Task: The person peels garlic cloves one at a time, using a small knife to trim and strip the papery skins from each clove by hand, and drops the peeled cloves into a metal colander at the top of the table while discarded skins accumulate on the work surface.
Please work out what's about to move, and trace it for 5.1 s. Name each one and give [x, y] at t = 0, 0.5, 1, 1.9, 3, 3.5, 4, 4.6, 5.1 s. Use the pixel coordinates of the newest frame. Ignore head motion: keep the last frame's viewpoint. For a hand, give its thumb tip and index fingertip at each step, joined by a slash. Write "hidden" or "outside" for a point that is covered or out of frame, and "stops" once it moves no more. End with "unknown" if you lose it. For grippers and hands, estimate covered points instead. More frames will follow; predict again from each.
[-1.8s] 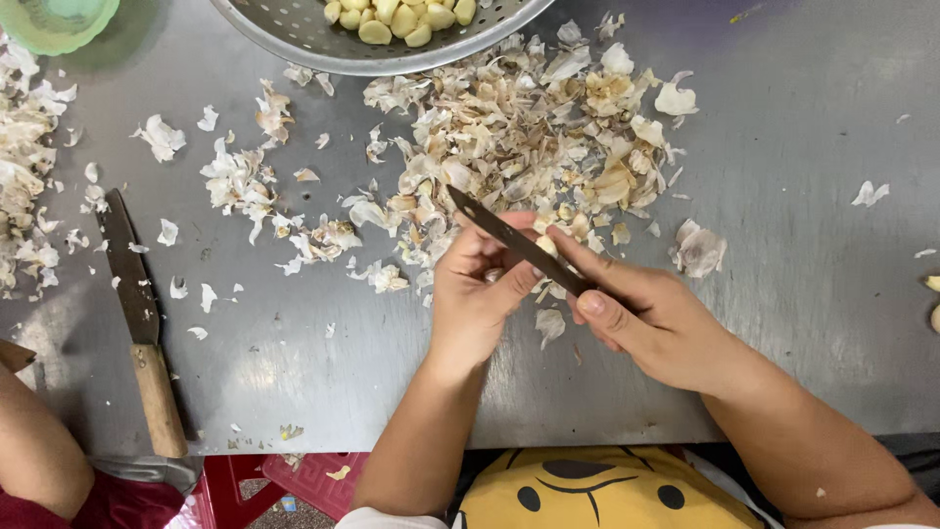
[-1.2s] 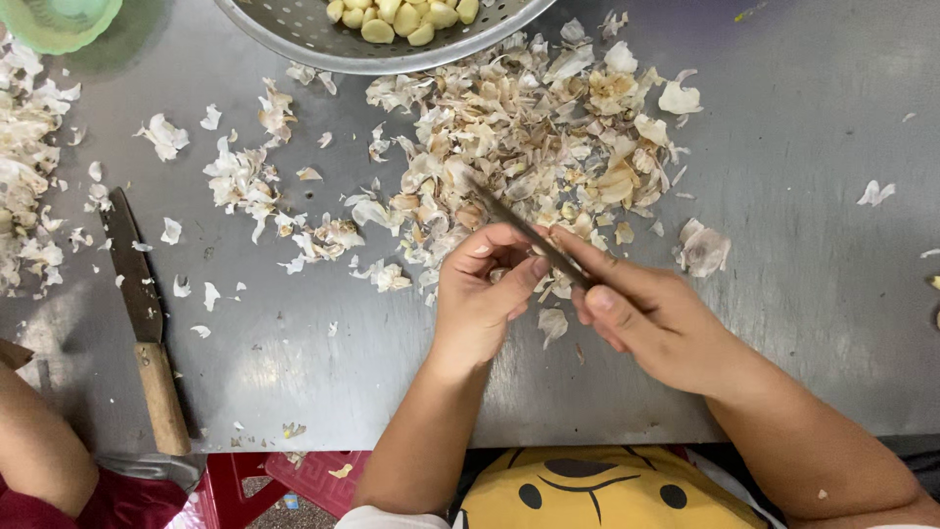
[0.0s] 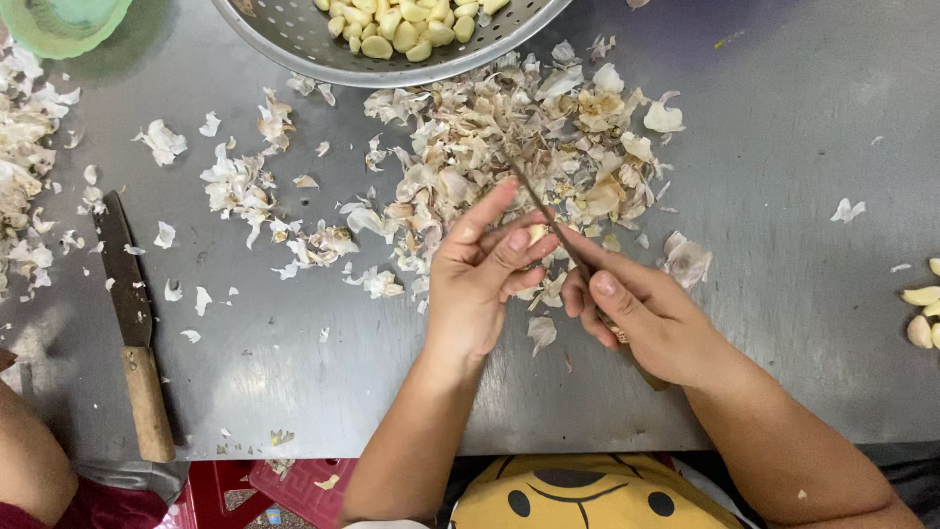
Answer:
wooden-handled knife with a hole in the blade: [579, 264] [582, 264] [591, 263] [559, 269] [564, 279] [562, 276] [574, 269] [577, 273] [559, 270]
slim garlic clove: [536, 234] [538, 245] [549, 256] hidden [544, 257] [536, 258] [550, 253] [550, 247] [530, 243]
left hand: [518, 234]/[512, 188] [526, 263]/[527, 238] [531, 254]/[543, 242] [528, 259]/[542, 237] [542, 275]/[538, 249] [542, 273]/[536, 245] [541, 270]/[535, 255] [533, 261]/[533, 240] [537, 267]/[533, 232]
right hand: [601, 278]/[560, 230] [612, 288]/[567, 233] [621, 265]/[575, 293] [578, 291]/[558, 233] [590, 304]/[560, 247] [590, 302]/[560, 240] [592, 291]/[563, 229] [596, 294]/[563, 241] [577, 292]/[551, 237]

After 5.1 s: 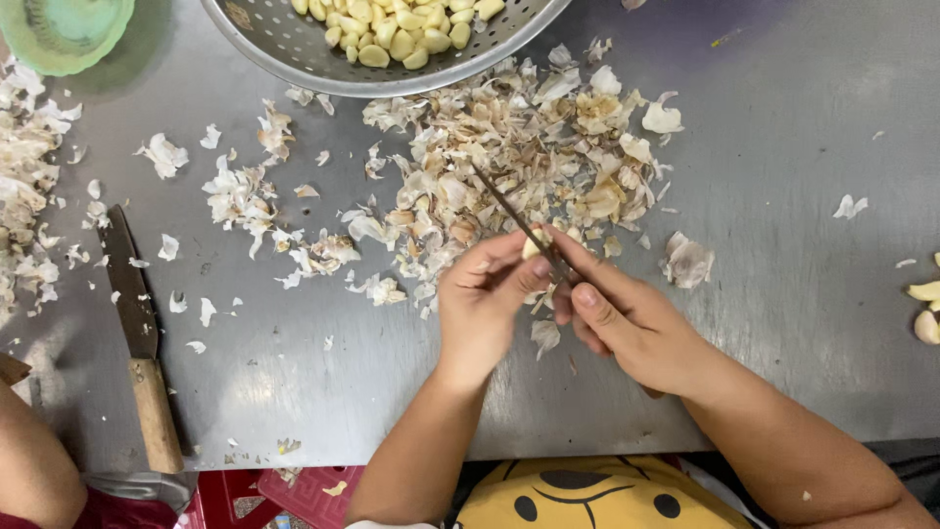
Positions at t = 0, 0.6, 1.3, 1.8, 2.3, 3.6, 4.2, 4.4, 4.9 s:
wooden-handled knife with a hole in the blade: [561, 272] [622, 219] [661, 218] [683, 214] [698, 186] [557, 330] [630, 255] [576, 315] [551, 341]
slim garlic clove: [532, 245] [490, 230] hidden hidden hidden hidden hidden hidden hidden
white garlic bulb: hidden hidden hidden hidden outside [522, 279] [523, 278] [528, 285] [524, 290]
left hand: [539, 269]/[535, 234] [478, 234]/[488, 206] unknown
right hand: [580, 293]/[553, 238] [645, 223]/[591, 244] [707, 202]/[684, 160] [726, 189]/[671, 170] [712, 181]/[665, 153] [559, 356]/[551, 263] [628, 259]/[606, 210] [595, 323]/[568, 248] [562, 362]/[552, 282]

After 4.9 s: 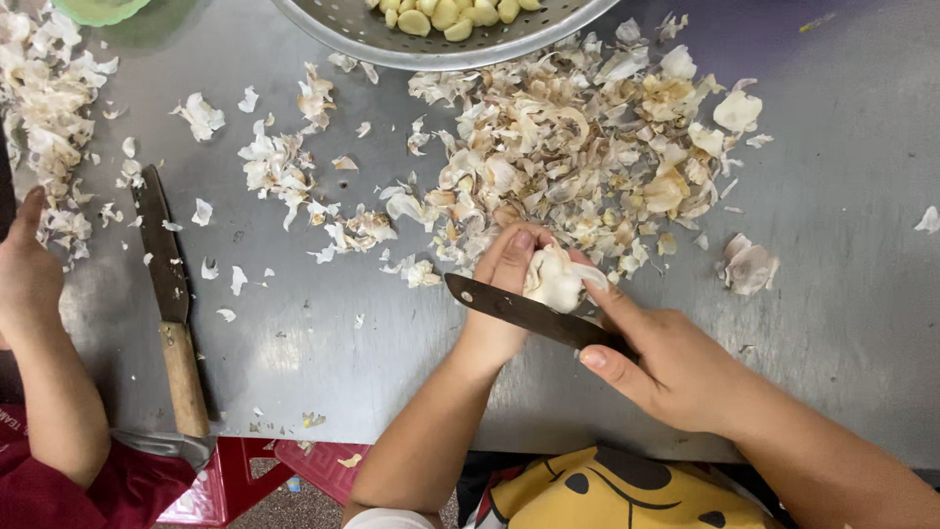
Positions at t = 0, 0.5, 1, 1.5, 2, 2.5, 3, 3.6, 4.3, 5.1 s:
wooden-handled knife with a hole in the blade: [579, 334] [597, 304] [628, 260] [601, 275] [633, 256] [613, 261] [629, 259] [588, 296] [595, 294] [642, 282]
white garlic bulb: [554, 279] [555, 275] [570, 270] [559, 259] [585, 269] [588, 281] [545, 267] [551, 284] [559, 306] hidden
left hand: [520, 231]/[552, 245] [503, 246]/[545, 233] [570, 257]/[574, 224] [561, 259]/[566, 228] [581, 276]/[591, 249] [578, 272]/[587, 259] [533, 239]/[562, 234] [565, 275]/[552, 262] [577, 295]/[560, 288] [541, 280]/[534, 237]
right hand: [589, 357]/[584, 273] [631, 316]/[584, 271] [639, 263]/[617, 289] [616, 299]/[605, 231] [595, 299]/[610, 247] [590, 303]/[610, 289] [616, 290]/[609, 221] [597, 318]/[583, 248] [614, 317]/[591, 278] [637, 261]/[612, 216]

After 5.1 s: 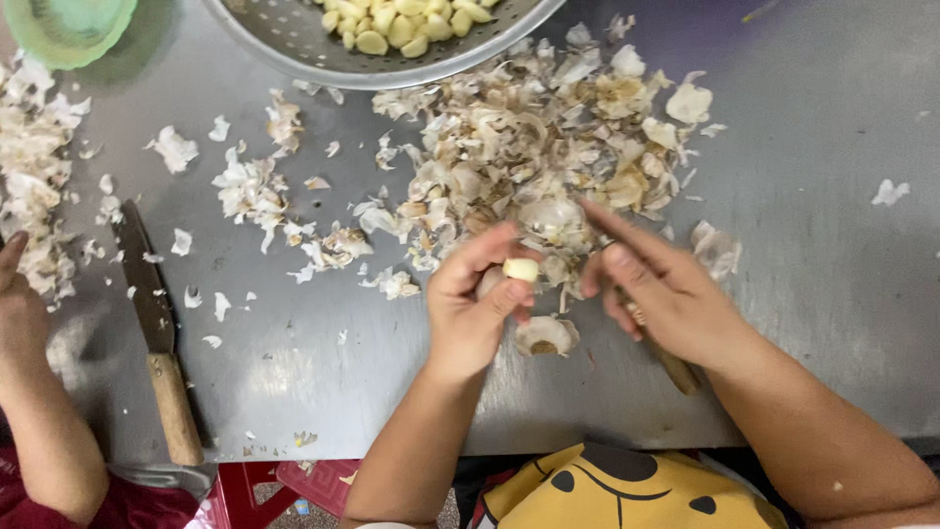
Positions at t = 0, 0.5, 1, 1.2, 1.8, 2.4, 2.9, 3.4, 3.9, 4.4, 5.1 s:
wooden-handled knife with a hole in the blade: [624, 276] [580, 278] [604, 274] [632, 234] [581, 276] [576, 286] [635, 258] [588, 277] [586, 269] [602, 269] [627, 254]
pale yellow garlic clove: [520, 269] [548, 252] [545, 259] [525, 248] [551, 262] [546, 257] [537, 248] [544, 256] [550, 245] [551, 268] [537, 246]
plump white garlic clove: [489, 284] [507, 281] [506, 289] [507, 289] [511, 288] [512, 283] [497, 273] hidden hidden hidden hidden
left hand: [523, 282]/[514, 240] [547, 270]/[537, 237] [544, 274]/[534, 248] [519, 267]/[523, 231] [552, 285]/[544, 251] [546, 278]/[542, 243] [530, 264]/[523, 239] [528, 269]/[525, 250] [530, 257]/[541, 240] [536, 269]/[547, 246] [522, 258]/[527, 227]
right hand: [616, 255]/[590, 214] [600, 295]/[562, 242] [617, 268]/[573, 263] [645, 254]/[614, 201] [607, 302]/[568, 251] [600, 306]/[571, 239] [634, 259]/[611, 205] [615, 283]/[578, 287] [593, 291]/[574, 229] [634, 263]/[589, 298] [637, 252]/[623, 185]

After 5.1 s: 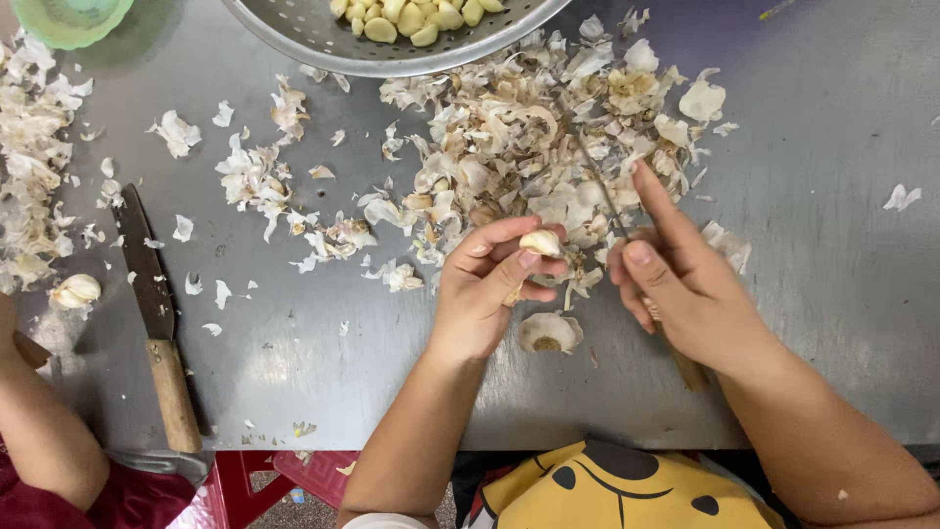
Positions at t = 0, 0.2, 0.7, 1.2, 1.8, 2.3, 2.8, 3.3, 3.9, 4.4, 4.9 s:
wooden-handled knife with a hole in the blade: [632, 253] [625, 254] [640, 218] [593, 265] [635, 224] [625, 237] [591, 268] [592, 287] [630, 260] [614, 246] [630, 217]
pale yellow garlic clove: [540, 242] [543, 243] [543, 246] [555, 250] [506, 140] hidden hidden hidden hidden hidden hidden
plump white garlic clove: hidden hidden [504, 274] [517, 281] [541, 248] [564, 217] [573, 231] [561, 264] [582, 269] [572, 244] [516, 233]
left hand: [526, 254]/[531, 223] [535, 258]/[533, 224] [543, 264]/[534, 236] [551, 267]/[551, 242] [503, 159]/[486, 124] [549, 235]/[564, 191] [564, 256]/[557, 221] [567, 280]/[557, 254] [575, 285]/[581, 239] [581, 272]/[566, 219] [523, 255]/[524, 198]
right hand: [642, 251]/[629, 183] [628, 264]/[608, 199] [647, 249]/[623, 189] [614, 287]/[574, 237] [653, 233]/[623, 181] [642, 255]/[613, 196] [599, 294]/[591, 222] [600, 310]/[591, 247] [669, 257]/[612, 266] [645, 258]/[608, 258] [640, 233]/[625, 192]

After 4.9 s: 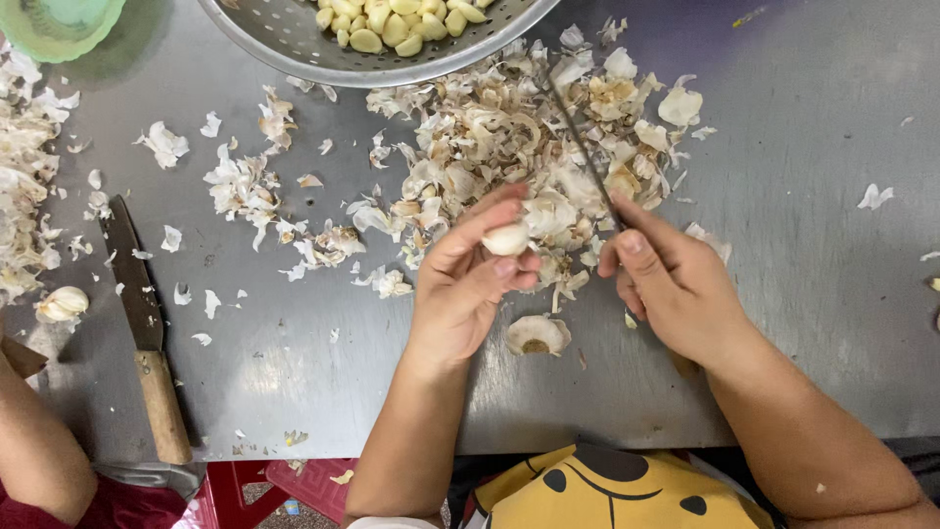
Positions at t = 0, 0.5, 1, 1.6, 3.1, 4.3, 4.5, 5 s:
wooden-handled knife with a hole in the blade: [617, 220] [576, 280] [611, 277] [589, 268] [584, 269] [637, 243] [628, 257] [606, 256]
plump white garlic clove: [505, 238] [558, 252] [569, 269] [550, 250] hidden [518, 239] [539, 240] [551, 247]
left hand: [512, 259]/[512, 203] [546, 279]/[544, 237] [558, 282]/[562, 239] [553, 267]/[539, 236] [544, 261]/[540, 224] [529, 259]/[525, 222] [542, 261]/[537, 217] [551, 265]/[548, 225]
right hand: [627, 236]/[611, 196] [603, 296]/[567, 232] [649, 262]/[600, 316] [608, 288]/[574, 242] [608, 292]/[579, 229] [641, 249]/[620, 186] [628, 281]/[605, 202] [621, 274]/[575, 226]

